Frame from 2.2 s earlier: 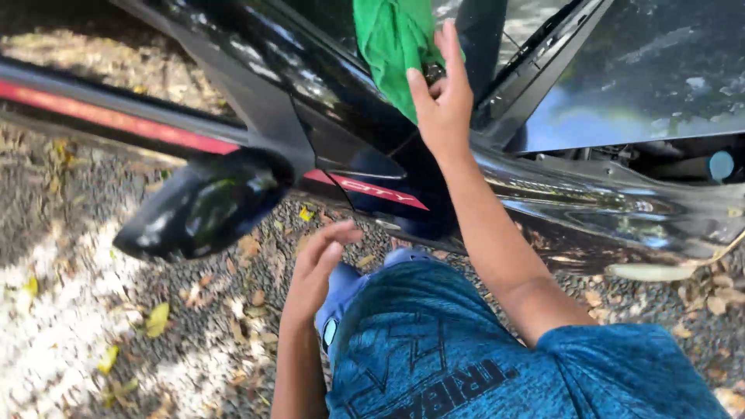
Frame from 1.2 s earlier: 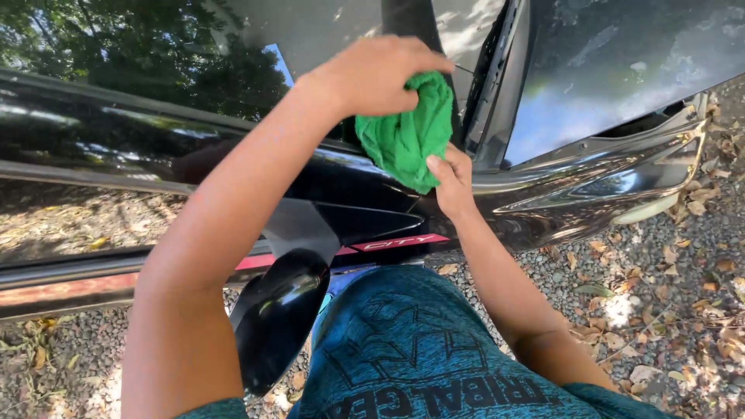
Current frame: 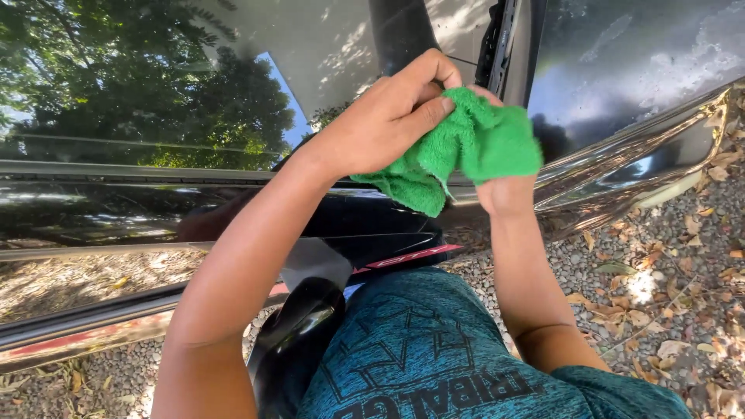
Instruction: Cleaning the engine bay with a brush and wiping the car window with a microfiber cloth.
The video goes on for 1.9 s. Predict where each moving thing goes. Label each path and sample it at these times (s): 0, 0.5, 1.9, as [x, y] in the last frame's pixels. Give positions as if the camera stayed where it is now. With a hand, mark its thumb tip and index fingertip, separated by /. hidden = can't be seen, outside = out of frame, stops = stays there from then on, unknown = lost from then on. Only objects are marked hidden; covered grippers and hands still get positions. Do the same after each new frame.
green microfiber cloth: [460, 145] [500, 138] [477, 101]
left hand: [451, 99]/[448, 100] [469, 176]/[469, 82] [347, 41]/outside
right hand: [498, 140]/[497, 89] [499, 143]/[501, 98] [666, 32]/[677, 24]

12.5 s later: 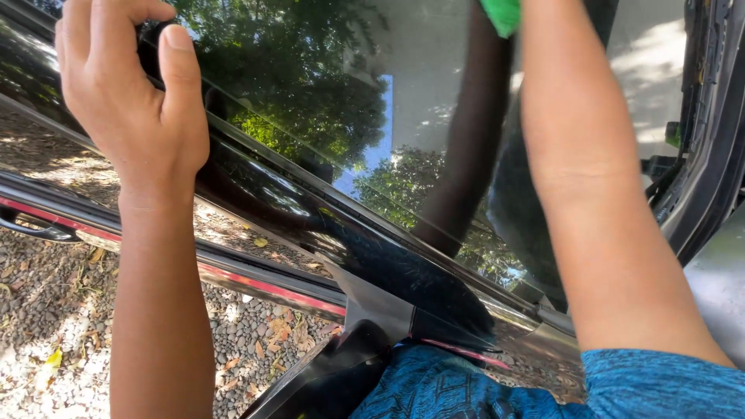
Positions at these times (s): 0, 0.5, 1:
green microfiber cloth: hidden [645, 108] [459, 164]
left hand: [169, 37]/[169, 28] [198, 21]/[187, 17] [187, 10]/outside

